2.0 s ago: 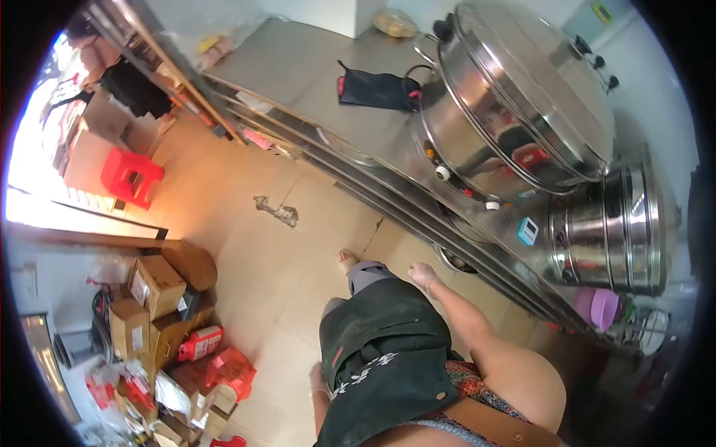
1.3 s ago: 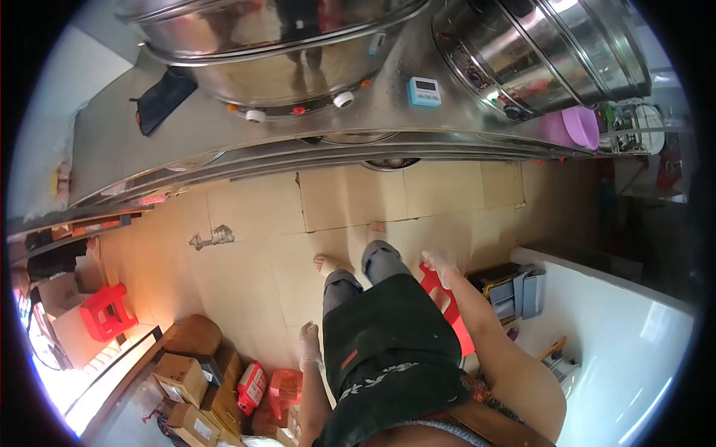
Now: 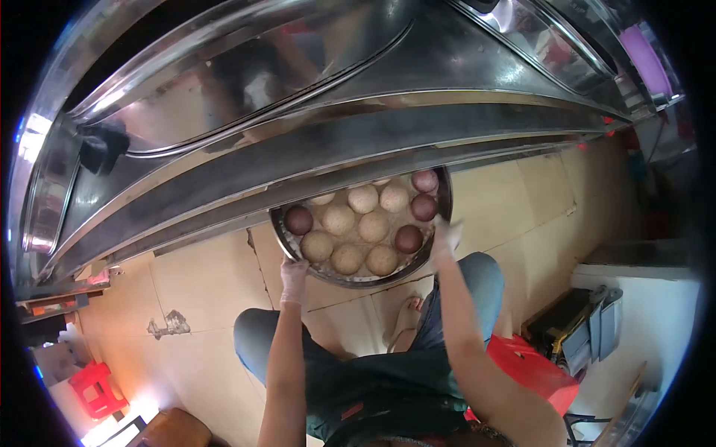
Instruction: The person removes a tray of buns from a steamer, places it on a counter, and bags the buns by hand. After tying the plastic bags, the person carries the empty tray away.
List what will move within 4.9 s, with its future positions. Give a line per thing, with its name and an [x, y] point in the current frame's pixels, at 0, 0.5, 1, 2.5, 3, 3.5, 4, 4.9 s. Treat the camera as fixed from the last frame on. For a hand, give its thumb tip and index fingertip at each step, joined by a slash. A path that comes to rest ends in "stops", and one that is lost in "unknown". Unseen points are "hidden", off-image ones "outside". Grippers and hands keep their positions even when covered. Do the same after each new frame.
round metal steamer tray: [361, 215] [317, 270] [250, 385] [29, 208] hidden hidden hidden hidden
left hand: [306, 260]/[302, 250] [259, 327]/[258, 318] [224, 440]/[217, 424] unknown
right hand: [430, 218]/[447, 215] [380, 211]/[375, 198] [297, 346]/[281, 311] unknown

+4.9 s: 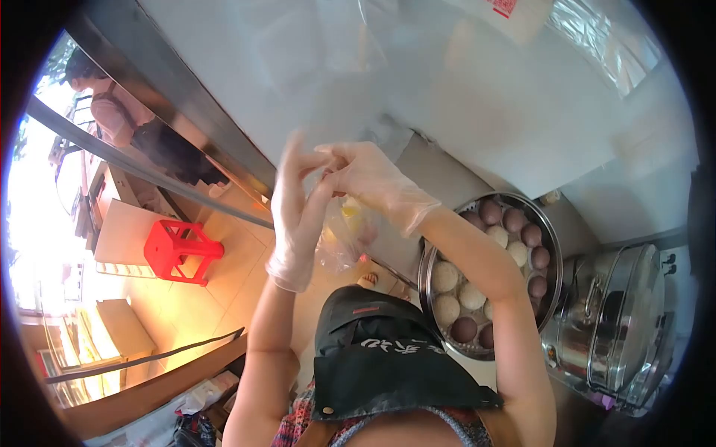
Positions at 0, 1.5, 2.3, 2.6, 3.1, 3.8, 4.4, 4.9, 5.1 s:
plastic bag of yellow and pink buns: [347, 227] [389, 234] [388, 237] [380, 235] [438, 222] [567, 216] stops
clear plastic bag: hidden hidden hidden hidden hidden hidden [351, 75] [383, 191] [379, 229]
left hand: [326, 178]/[292, 134] [391, 214]/[397, 209] [367, 206]/[370, 192] [343, 206]/[346, 187] [390, 161]/[382, 136] [356, 256]/[353, 247] [372, 115]/[377, 104] [394, 260]/[401, 248] [391, 234]/[397, 204]
right hand: [325, 181]/[315, 158] [403, 195]/[390, 202] [420, 213]/[413, 209] [415, 218]/[413, 214] [486, 222]/[489, 216] [585, 206]/[584, 207] [520, 277]/[536, 263] [402, 230]/[402, 226] [397, 243]/[397, 235]

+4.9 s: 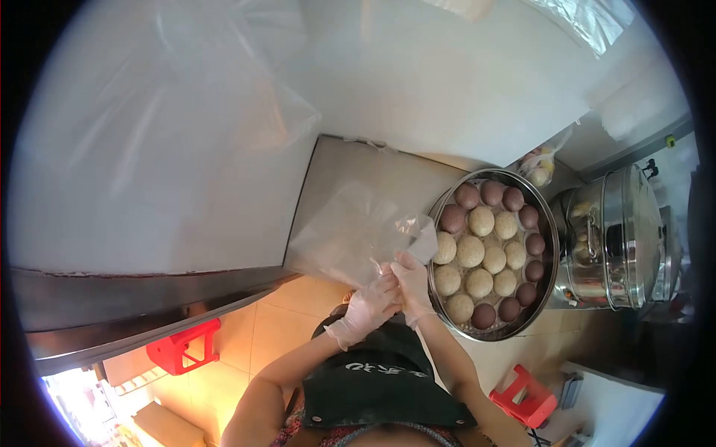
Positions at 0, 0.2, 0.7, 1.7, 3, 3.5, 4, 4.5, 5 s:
clear plastic bag: [356, 232] [369, 274] [375, 266] [350, 292] [386, 322] [373, 335] [370, 330] [358, 342] [356, 357]
left hand: [398, 302]/[401, 287] [386, 281]/[379, 245] [360, 288]/[361, 270] [347, 315]/[341, 310] [370, 345]/[366, 343] [375, 343]/[377, 341] [342, 343]/[351, 338] [310, 361]/[308, 355] [337, 354]/[316, 341]
right hand: [392, 264]/[389, 257] [392, 276]/[387, 266] [391, 182]/[388, 178] [354, 248]/[343, 237] [404, 332]/[409, 317] [385, 330]/[380, 332] [387, 318]/[380, 323] [383, 326]/[384, 311] [375, 340]/[368, 331]

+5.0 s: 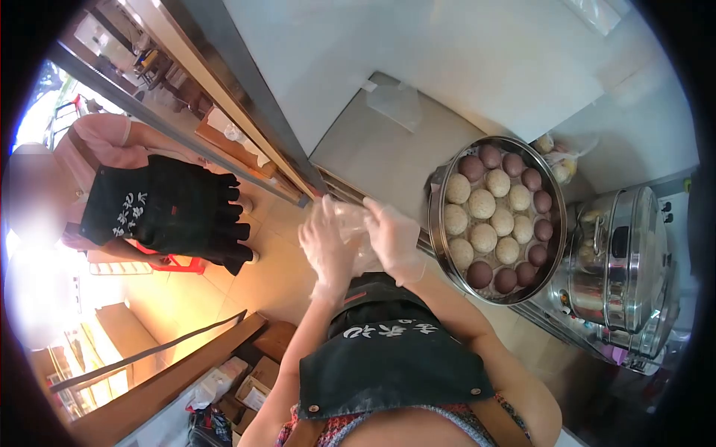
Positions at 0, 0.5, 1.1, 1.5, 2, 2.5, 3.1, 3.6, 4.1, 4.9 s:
clear plastic bag: [351, 229] [356, 209] [353, 245] [353, 233] [351, 223] [387, 177] [386, 179] [388, 176] [398, 174] [391, 178]
beige bun: [498, 182] [498, 182] [498, 182] [498, 182] [498, 182] [498, 182] [497, 183] [400, 178] [408, 165] [406, 164]
beige bun: [520, 198] [520, 198] [520, 198] [520, 198] [520, 198] [520, 198] [520, 198] [520, 198] [520, 199] [441, 184]
left hand: [333, 225]/[320, 198] [278, 248]/[281, 244] [312, 235]/[306, 218] [283, 245]/[287, 227] [308, 217]/[302, 187] [343, 181]/[316, 154] [332, 185]/[340, 164] [353, 192]/[342, 159] [369, 189]/[356, 156] [361, 193]/[353, 162]
right hand: [377, 212]/[373, 200] [417, 225]/[413, 208] [420, 239]/[420, 227] [429, 236]/[422, 218] [414, 238]/[413, 214] [458, 175]/[466, 153] [489, 187]/[513, 173] [400, 194]/[405, 160] [493, 184]/[515, 173] [444, 184]/[456, 153]

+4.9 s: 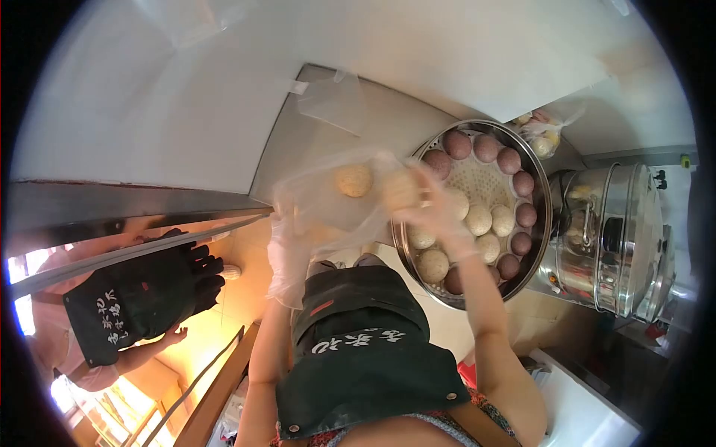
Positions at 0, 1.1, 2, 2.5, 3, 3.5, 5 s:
clear plastic bag: [336, 203] [342, 198] [342, 202] [339, 209] [330, 204] [318, 181] [327, 180]
beige bun: [354, 179] [356, 179] [353, 177] [352, 180] [346, 174] [342, 157] [348, 158]
beige bun: [401, 190] [324, 202] [321, 201] [320, 202] [319, 191] [318, 180] [319, 183]
beige bun: [455, 203] [455, 199] [357, 203] [354, 204] [353, 195] [341, 182] [350, 183]
beige bun: [422, 195] [422, 195] [422, 195] [439, 194] [316, 207] [292, 191] [299, 194]
beige bun: [421, 235] [421, 235] [421, 235] [421, 235] [421, 235] hidden [406, 187]
left hand: [305, 229]/[289, 195] [310, 222]/[297, 193] [307, 227]/[285, 188] [304, 238]/[277, 201] [297, 237]/[277, 198] [273, 207]/[257, 166] [285, 216]/[283, 174]
right hand: [397, 213]/[410, 166] [450, 216]/[468, 183] [416, 204]/[446, 190] [427, 205]/[451, 184] [324, 226]/[307, 199] [351, 178]/[355, 156] [390, 205]/[413, 158]

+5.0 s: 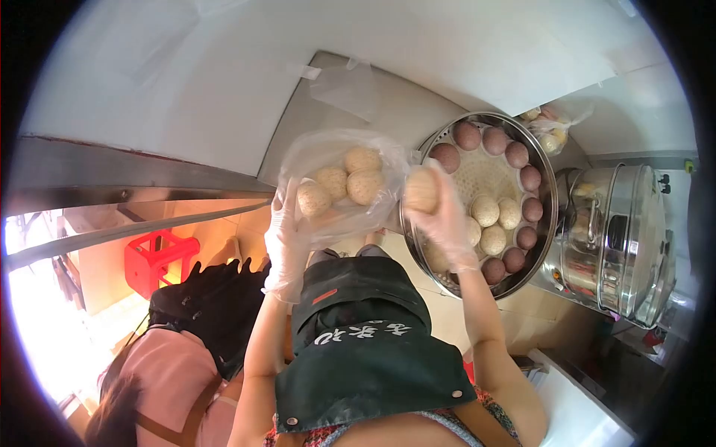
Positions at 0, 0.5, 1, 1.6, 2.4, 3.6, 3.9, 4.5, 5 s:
clear plastic bag: [341, 184] [333, 187] [350, 184] [341, 194] [364, 179] [344, 187] [338, 192] [383, 178] [367, 184]
beige bun: [362, 161] [325, 155] [339, 157] [330, 163] [353, 162] [344, 164] [339, 168] [379, 155] [363, 159]
beige bun: [330, 183] [326, 187] [338, 184] [328, 186] hidden hidden [332, 186] [372, 175] [354, 179]
beige bun: [365, 187] [368, 187] [371, 188] [364, 192] [382, 188] [368, 197] [364, 199] [402, 189] hidden
beige bun: [312, 199] [308, 200] [319, 200] [307, 206] hidden [312, 191] [303, 189] [340, 178] [324, 184]
beige bun: [422, 191] [355, 162] [373, 163] [363, 169] [386, 165] hidden hidden hidden hidden
beige bun: [484, 210] [484, 210] [483, 209] [340, 209] hidden [332, 215] [327, 211] [362, 201] [347, 205]
beige bun: [471, 231] [471, 231] [471, 231] [471, 231] hidden [345, 180] [378, 166] [414, 164] hidden
beige bun: [509, 213] [509, 213] [509, 213] [509, 213] [509, 213] [509, 213] [509, 213] [508, 212] [393, 188]
left hand: [298, 222]/[295, 179] [298, 221]/[284, 183] [309, 229]/[290, 193] [305, 235]/[285, 199] [260, 158]/[256, 128] [314, 240]/[280, 165] [304, 242]/[264, 168] [316, 232]/[280, 155] [319, 245]/[291, 165]
right hand: [406, 209]/[431, 162] [345, 161]/[353, 142] [474, 214]/[498, 197] [350, 196]/[344, 193] [436, 177]/[465, 142] [353, 181]/[366, 142] [374, 158]/[379, 145] [502, 208]/[523, 209] [402, 219]/[400, 154]

